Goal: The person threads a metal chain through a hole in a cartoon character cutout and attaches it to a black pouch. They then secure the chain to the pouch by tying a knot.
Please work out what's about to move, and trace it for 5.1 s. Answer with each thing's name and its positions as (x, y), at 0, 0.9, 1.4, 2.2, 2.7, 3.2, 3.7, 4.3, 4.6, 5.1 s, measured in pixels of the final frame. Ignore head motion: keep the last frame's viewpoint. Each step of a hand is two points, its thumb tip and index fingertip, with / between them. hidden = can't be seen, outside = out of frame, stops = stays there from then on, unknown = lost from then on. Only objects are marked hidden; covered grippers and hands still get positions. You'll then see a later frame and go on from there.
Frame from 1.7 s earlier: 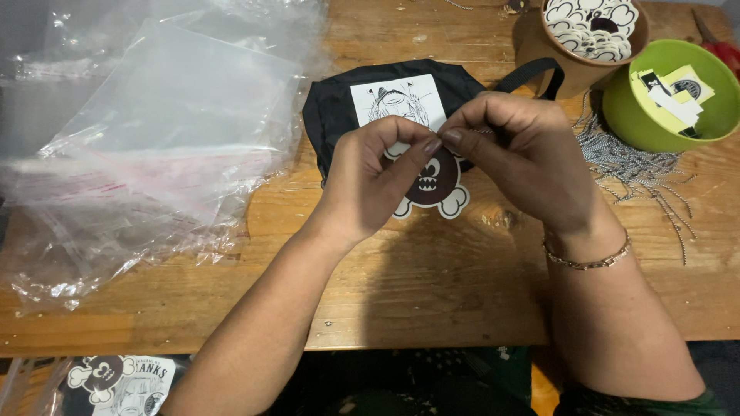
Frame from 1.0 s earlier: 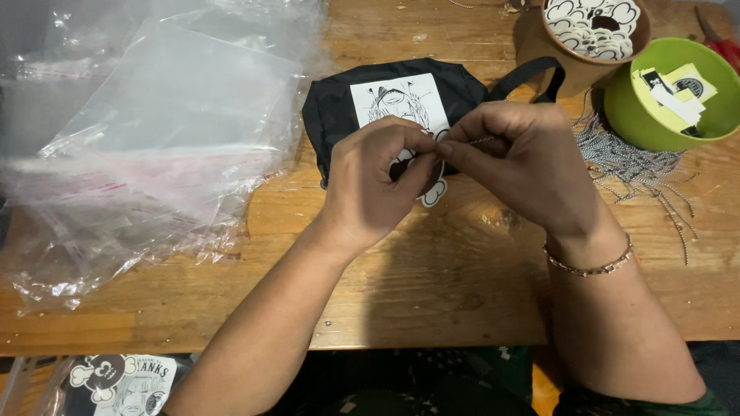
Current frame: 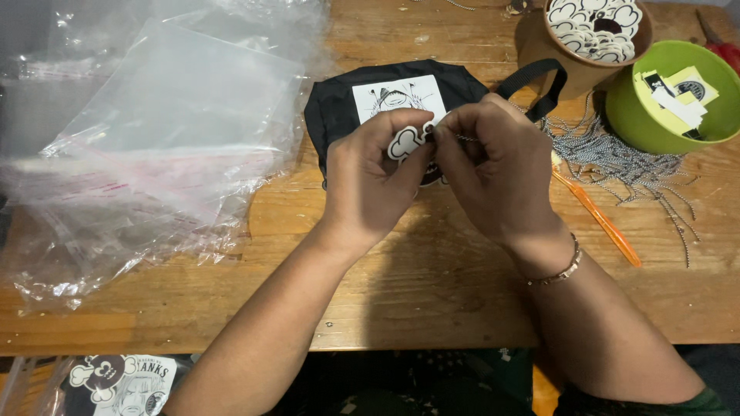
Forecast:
cartoon skull and crossbones cutout: (425, 153) (442, 148) (440, 154) (442, 173) (444, 171) (435, 154) (438, 153) (445, 166) stops
silver ball chain: (465, 138) (470, 133) (473, 135) (458, 137) (458, 131) (447, 132) (450, 132) (454, 141) (477, 185) (470, 179)
left hand: (427, 144)/(429, 121) (433, 146)/(449, 118) (419, 137)/(433, 118) (423, 144)/(425, 140) (429, 132)/(436, 139) (421, 129)/(425, 133) (421, 130)/(423, 129) (424, 142)/(427, 137) (429, 136)/(435, 138) (434, 141)/(435, 135)
right hand: (445, 128)/(450, 142) (452, 119)/(454, 132) (441, 122)/(450, 135) (437, 146)/(449, 138) (444, 134)/(446, 132) (433, 129)/(434, 131) (444, 134)/(437, 126) (436, 147)/(441, 134) (445, 139)/(449, 128) (443, 134)/(444, 127)

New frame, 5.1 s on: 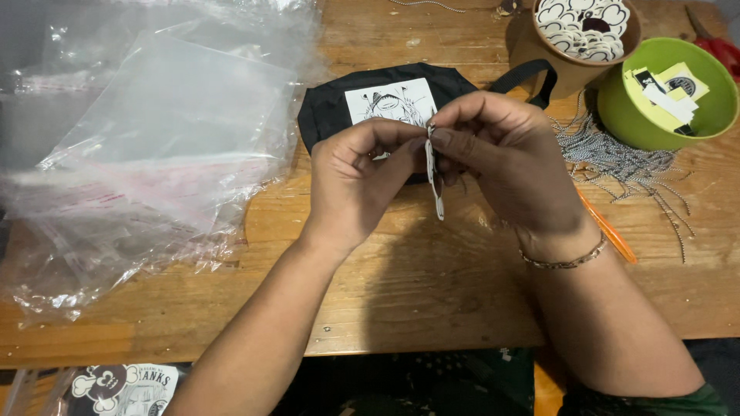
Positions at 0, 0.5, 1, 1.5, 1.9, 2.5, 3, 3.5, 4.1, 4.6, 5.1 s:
cartoon skull and crossbones cutout: (435, 171) (438, 173) (436, 175) (437, 153) (440, 149) (441, 157) (438, 158) (428, 163) (429, 162) (401, 153) (395, 147)
silver ball chain: (461, 181) (460, 182) (453, 180) (471, 170) (450, 124) (449, 128) (474, 188) (443, 140) (441, 132) (429, 136) (442, 136)
left hand: (424, 144)/(426, 139) (429, 146)/(429, 145) (407, 154)/(413, 161) (453, 168)/(440, 132) (443, 162)/(442, 123) (436, 160)/(444, 125) (428, 156)/(444, 139) (416, 143)/(421, 131) (398, 156)/(432, 144) (394, 119)/(395, 135) (382, 110)/(385, 128)
right hand: (433, 137)/(434, 131) (434, 140)/(435, 129) (432, 144)/(433, 134) (439, 127)/(447, 115) (454, 127)/(452, 123) (455, 126)/(454, 136) (444, 134)/(457, 125) (445, 142)/(448, 146) (455, 133)/(450, 132) (453, 153)/(458, 152) (499, 155)/(513, 175)

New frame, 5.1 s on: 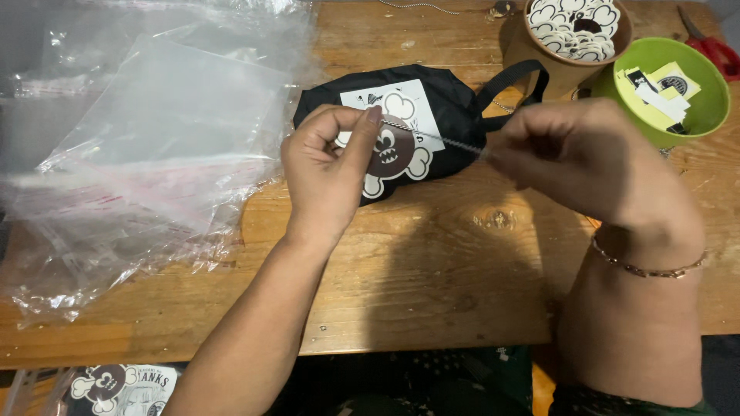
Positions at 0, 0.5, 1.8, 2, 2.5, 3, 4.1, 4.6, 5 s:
cartoon skull and crossbones cutout: (387, 148) (421, 174) (419, 163) (420, 163) (422, 161) (422, 158) (419, 174) (418, 178) (397, 137)
silver ball chain: (434, 136) (456, 132) (452, 142) (453, 143) (454, 143) (458, 147) (423, 137) (419, 136) (390, 122)
left hand: (374, 111)/(377, 129) (416, 141)/(417, 160) (418, 150)/(415, 135) (412, 156)/(418, 140) (414, 153)/(424, 138) (413, 151)/(423, 136) (402, 141)/(410, 136) (408, 133)/(408, 144) (354, 113)/(366, 119)
right hand: (490, 155)/(504, 175) (529, 129)/(501, 124) (430, 142)/(433, 144) (429, 141)/(431, 147) (436, 139)/(436, 148) (430, 136)/(434, 144) (415, 145)/(426, 144) (419, 142)/(431, 147) (448, 147)/(432, 147)

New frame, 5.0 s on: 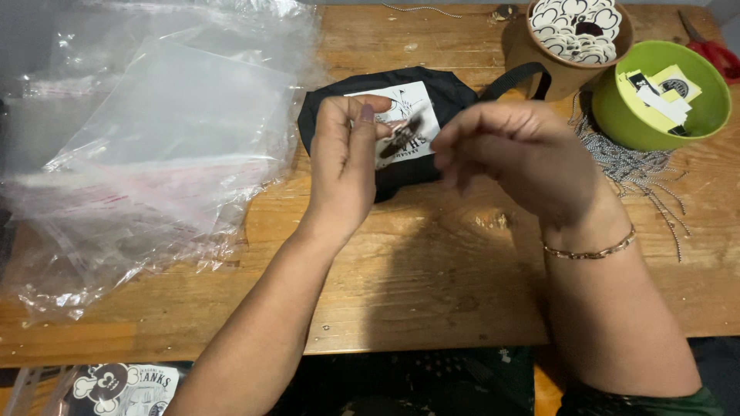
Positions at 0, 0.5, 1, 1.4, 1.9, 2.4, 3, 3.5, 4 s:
cartoon skull and crossbones cutout: (402, 138) (416, 193) (419, 183) (409, 198) (418, 185) (431, 179) (424, 177) (433, 185) (431, 185)
silver ball chain: (395, 122) (430, 169) (413, 142) (407, 153) (418, 144) (423, 148) (417, 144) stops
left hand: (360, 113)/(372, 119) (385, 127)/(380, 130) (411, 150)/(397, 153) (396, 139)/(393, 149) (422, 151)/(403, 130) (419, 166)/(425, 148) (407, 138)/(408, 145) (410, 142)/(405, 136) (401, 131)/(397, 128)
right hand: (453, 148)/(438, 147) (433, 182)/(424, 169) (418, 146)/(414, 156) (408, 160)/(406, 159) (425, 145)/(422, 153) (424, 134)/(424, 138) (434, 151)/(422, 147) (429, 167)/(412, 165) (424, 165)/(414, 163)

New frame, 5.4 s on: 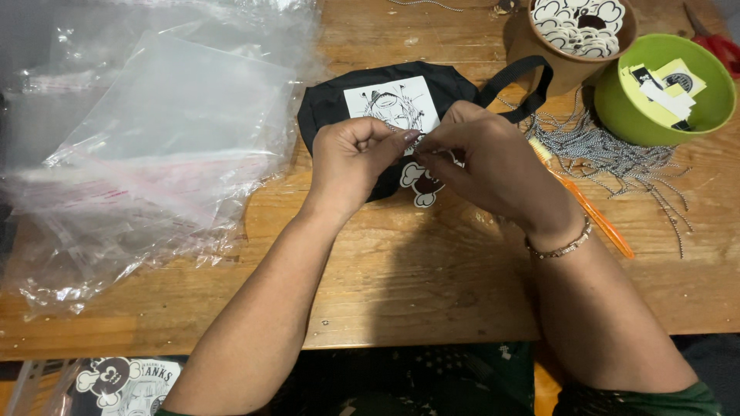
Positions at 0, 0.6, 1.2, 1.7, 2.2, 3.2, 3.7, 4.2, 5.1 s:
black pouch with white printed label: (388, 125) (388, 125) (388, 125) (388, 125) (391, 121) (433, 112) (410, 138) (431, 131) (429, 128)
cartoon skull and crossbones cutout: (427, 178) (420, 162) (449, 188) (488, 193) (499, 173) (505, 169) (520, 162) (541, 169) (552, 157)
silver ball chain: (416, 141) (412, 120) (442, 124) (463, 140) (479, 113) (511, 100) (496, 120) (495, 131) (514, 94)
left hand: (407, 138)/(404, 141) (411, 128)/(402, 144) (412, 125)/(406, 121) (414, 176)/(413, 151) (408, 185)/(400, 162) (421, 130)/(401, 149) (421, 160)/(413, 157) (405, 136)/(386, 145) (400, 153)/(411, 146)
right hand: (429, 161)/(412, 154) (406, 149)/(409, 123) (435, 132)/(438, 142) (454, 151)/(458, 149) (481, 122)/(484, 127) (512, 119)/(510, 112) (501, 134)/(505, 143) (505, 146)/(500, 146) (515, 108)/(513, 106)

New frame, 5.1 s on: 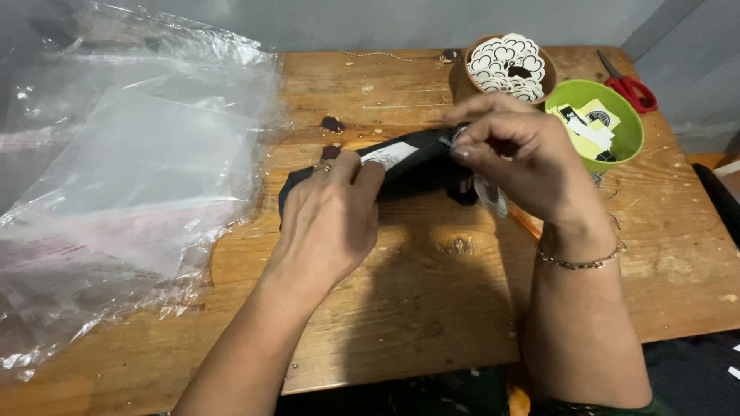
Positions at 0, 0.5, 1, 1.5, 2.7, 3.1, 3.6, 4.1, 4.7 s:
black pouch with white printed label: (382, 173) (377, 107) (383, 180) (425, 144) (394, 234) (398, 240) (399, 243) (409, 247) (405, 246)
cartoon skull and crossbones cutout: (491, 194) (446, 199) (475, 249) (475, 218) (435, 211) (423, 225) (413, 224) stops
silver ball chain: (453, 141) (472, 142) (463, 199) (469, 174) (425, 159) (389, 188) (380, 180) (368, 174) (371, 174)
left hand: (358, 196)/(368, 189) (354, 155)/(348, 129) (346, 167)/(280, 134) (340, 124)/(370, 138) (370, 173)/(362, 166) (366, 175)/(365, 161) (386, 182)/(352, 165) (385, 185)/(348, 163) (381, 176)/(341, 157)
right hand: (456, 152)/(453, 151) (465, 152)/(468, 164) (472, 201)/(480, 213) (476, 176)/(481, 190) (431, 170)/(439, 171) (399, 195)/(396, 188) (388, 185)/(382, 182) (374, 183)/(371, 175) (376, 184)/(370, 181)

